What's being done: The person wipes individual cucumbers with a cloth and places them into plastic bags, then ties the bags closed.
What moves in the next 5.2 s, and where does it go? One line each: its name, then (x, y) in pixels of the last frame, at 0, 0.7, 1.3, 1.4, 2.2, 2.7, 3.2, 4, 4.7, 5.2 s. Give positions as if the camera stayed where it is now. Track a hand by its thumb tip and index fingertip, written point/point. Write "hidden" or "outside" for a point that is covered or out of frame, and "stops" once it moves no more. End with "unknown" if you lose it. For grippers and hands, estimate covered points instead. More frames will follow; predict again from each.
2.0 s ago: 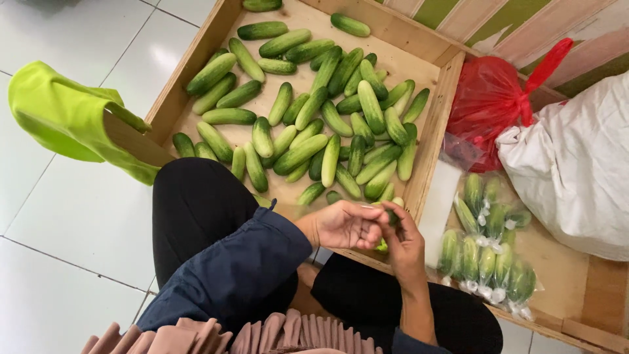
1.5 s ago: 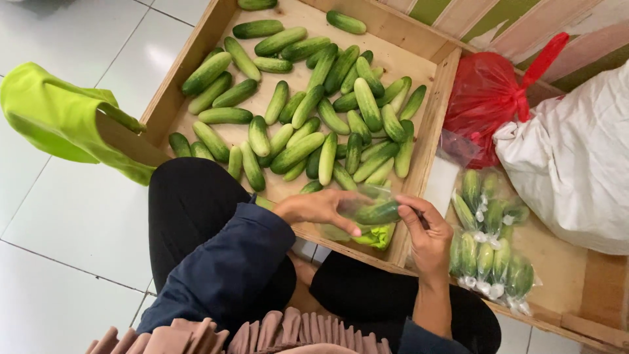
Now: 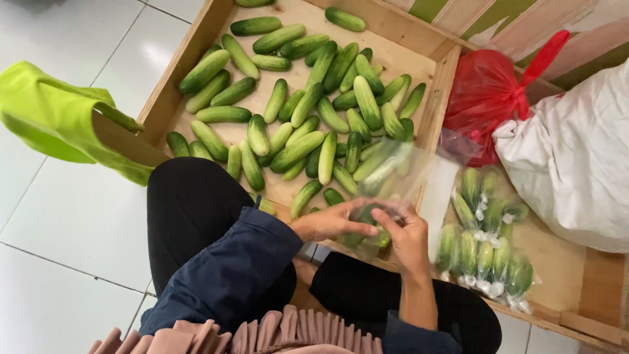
small dark green cucumber: (366, 216) (337, 258) (341, 255) (342, 253) (343, 251) (343, 254) (342, 254) (326, 246) (351, 238) (362, 228)
clear plastic bag: (383, 197) (357, 240) (363, 239) (365, 236) (363, 230) (361, 235) (364, 239) (339, 250) (369, 231) (365, 223)
left hand: (377, 231)/(385, 200) (381, 261)/(378, 253) (383, 236)/(376, 253) (379, 230)/(372, 245) (379, 229)/(373, 237) (378, 232)/(371, 245) (374, 229)/(368, 245) (380, 244)/(353, 260) (376, 233)/(381, 216) (371, 215)/(374, 211)
right hand: (370, 211)/(378, 200) (361, 205)/(369, 205) (437, 194)/(434, 192) (429, 205)/(424, 195) (375, 218)/(374, 222) (407, 215)/(395, 215) (427, 205)/(425, 208) (373, 262)/(369, 253) (384, 217)/(381, 214) (377, 219)/(371, 218)

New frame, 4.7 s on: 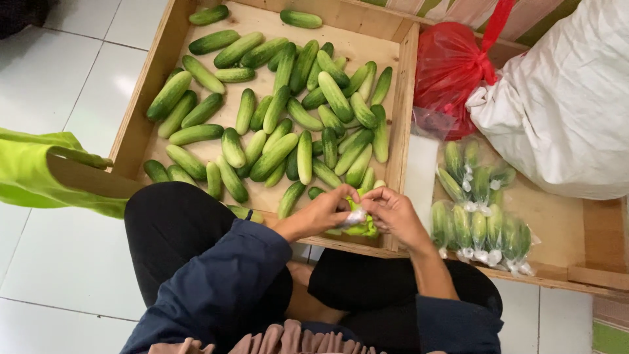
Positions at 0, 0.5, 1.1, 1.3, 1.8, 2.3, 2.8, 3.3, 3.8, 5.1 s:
small dark green cucumber: (334, 229) (344, 218) (338, 229) (342, 226) (332, 223) (335, 226) (336, 227) (340, 227) (342, 229) (347, 230)
clear plastic bag: (351, 219) (347, 212) (343, 219) (346, 219) (340, 217) (338, 220) (338, 220) (343, 221) (345, 223) (348, 227)
left hand: (356, 219)/(359, 202) (351, 203)/(353, 199) (352, 212)/(344, 204) (349, 221)/(345, 208) (346, 205)/(341, 207) (343, 204)/(341, 210) (342, 208)/(345, 211) (345, 208)/(346, 209) stops
right hand: (362, 202)/(360, 200) (358, 206)/(353, 206) (351, 212)/(348, 208) (350, 214)/(347, 210) (345, 211)/(349, 205) (348, 214)/(356, 187) (348, 209)/(343, 191) (346, 212)/(360, 183) (354, 210)/(362, 182) (354, 213)/(368, 182)

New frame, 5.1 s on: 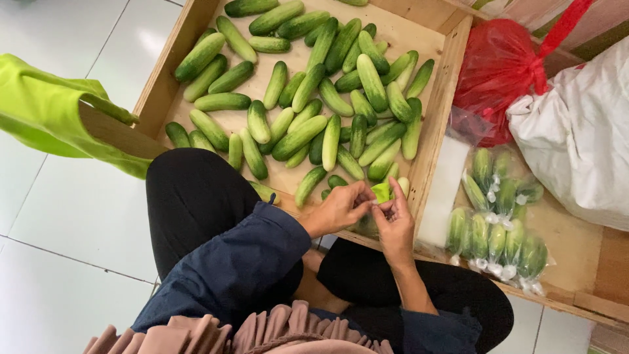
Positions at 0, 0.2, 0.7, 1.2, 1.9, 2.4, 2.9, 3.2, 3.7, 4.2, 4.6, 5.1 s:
small dark green cucumber: (366, 224) (367, 226) (363, 223) (365, 225) (476, 241) (535, 231) (530, 217) stops
clear plastic bag: (368, 221) (369, 222) (366, 218) (368, 218) (484, 235) (533, 235) (528, 218) stops
small lime green wiping cloth: (382, 194) (382, 194) (382, 194) (382, 194) (382, 194) (382, 194) (382, 194) (382, 194) (367, 213) (353, 183) (349, 182) (355, 192)
left hand: (370, 204)/(372, 201) (369, 206)/(374, 205) (369, 202)/(368, 205) (372, 197)/(368, 201) (491, 221)/(485, 209) (522, 262)/(526, 245) (493, 252)/(494, 244) (486, 233)/(490, 230) (367, 190)/(372, 186) (342, 191)/(344, 185) (355, 187)/(352, 185) (341, 155)/(353, 152)
right hand: (375, 208)/(394, 179) (376, 209)/(393, 182) (372, 205)/(375, 198) (373, 202)/(374, 195) (511, 234)/(509, 228) (532, 250)/(530, 244) (515, 241)/(514, 231) (482, 224)/(481, 216) (378, 198)/(373, 182) (358, 197)/(354, 189) (350, 187)/(357, 170) (370, 175)/(368, 200)

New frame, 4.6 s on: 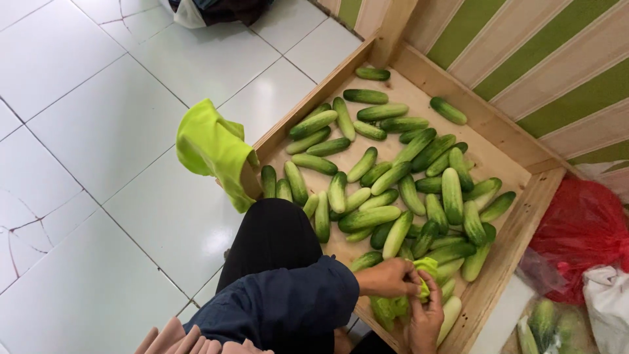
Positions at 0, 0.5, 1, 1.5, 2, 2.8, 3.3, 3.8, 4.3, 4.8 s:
small lime green wiping cloth: (413, 283) (410, 293) (385, 285) (384, 284) (435, 307) (435, 304) (443, 301) (457, 312) (459, 311) (420, 299)
pale green cucumber with dark tip: (370, 131) (370, 131) (368, 128) (352, 137) (428, 231) (401, 303) (416, 303) (420, 298) (436, 302) (395, 292)
left hand: (418, 291)/(414, 287) (413, 255)/(425, 256) (370, 136)/(377, 121) (360, 146)/(360, 134) (434, 223)/(432, 235) (422, 288)/(425, 301) (433, 300)/(435, 299) (436, 302)/(429, 300) (450, 300)/(442, 300) (417, 278)/(423, 291)
right hand: (411, 288)/(422, 273) (431, 282)/(421, 306) (396, 282)/(390, 289) (387, 290)/(398, 278) (468, 305)/(468, 309) (428, 300)/(432, 288) (441, 298)/(454, 290) (461, 313)/(475, 301) (481, 311)/(453, 316) (411, 300)/(420, 277)

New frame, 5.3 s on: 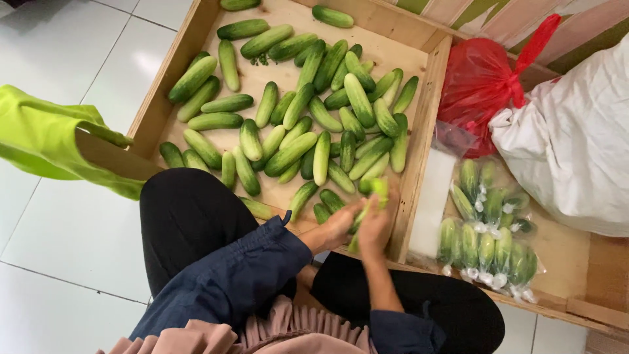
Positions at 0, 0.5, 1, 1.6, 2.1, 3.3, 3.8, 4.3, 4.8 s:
small lime green wiping cloth: (375, 197) (386, 200) (363, 193) (363, 187) (370, 195) (361, 218) (387, 215) (353, 202) (358, 194)
pale green cucumber with dark tip: (360, 216) (373, 213) (351, 214) (349, 208) (356, 215) (353, 214) (342, 193) hidden hidden
left hand: (369, 195)/(372, 201) (380, 213)/(382, 198) (358, 193)/(366, 196) (341, 186)/(346, 191) (359, 193)/(366, 200) (360, 194)/(363, 191) (347, 171)/(348, 161) (354, 193)/(357, 177) (341, 197)/(358, 205)
right hand: (369, 200)/(381, 195) (403, 186)/(393, 191) (360, 191)/(363, 175) (362, 187)/(356, 189) (372, 186)/(394, 178) (369, 215)/(375, 204) (431, 215)/(426, 212) (347, 225)/(352, 217) (369, 199)/(376, 182)

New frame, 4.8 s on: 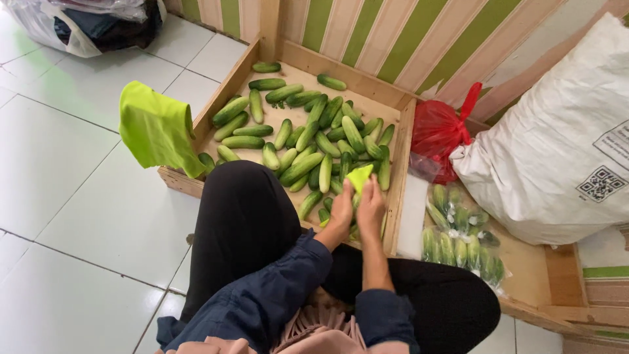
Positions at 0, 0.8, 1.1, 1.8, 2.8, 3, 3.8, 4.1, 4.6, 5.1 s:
small lime green wiping cloth: (360, 181) (362, 191) (350, 201) (347, 184) (330, 169) (334, 162) (376, 154) (392, 194) (380, 157) (367, 182)
pale green cucumber with dark tip: hidden (348, 190) (342, 195) hidden hidden hidden hidden (384, 181) (371, 194) (359, 206)
left hand: (348, 178)/(358, 195) (338, 173)/(343, 186) (348, 184)/(345, 197) (352, 183)/(353, 189) (318, 157)/(327, 163) (328, 153)/(338, 158) (381, 156)/(388, 166) (384, 168)/(385, 178) (378, 172)/(382, 184) (358, 189)/(364, 198)
right hand: (368, 182)/(372, 173) (375, 176)/(363, 177) (356, 186)/(352, 196) (359, 180)/(356, 181) (333, 171)/(331, 171) (339, 157)/(340, 153) (374, 157)/(374, 150) (400, 163)/(406, 178) (380, 164)/(372, 162) (371, 173)/(364, 172)

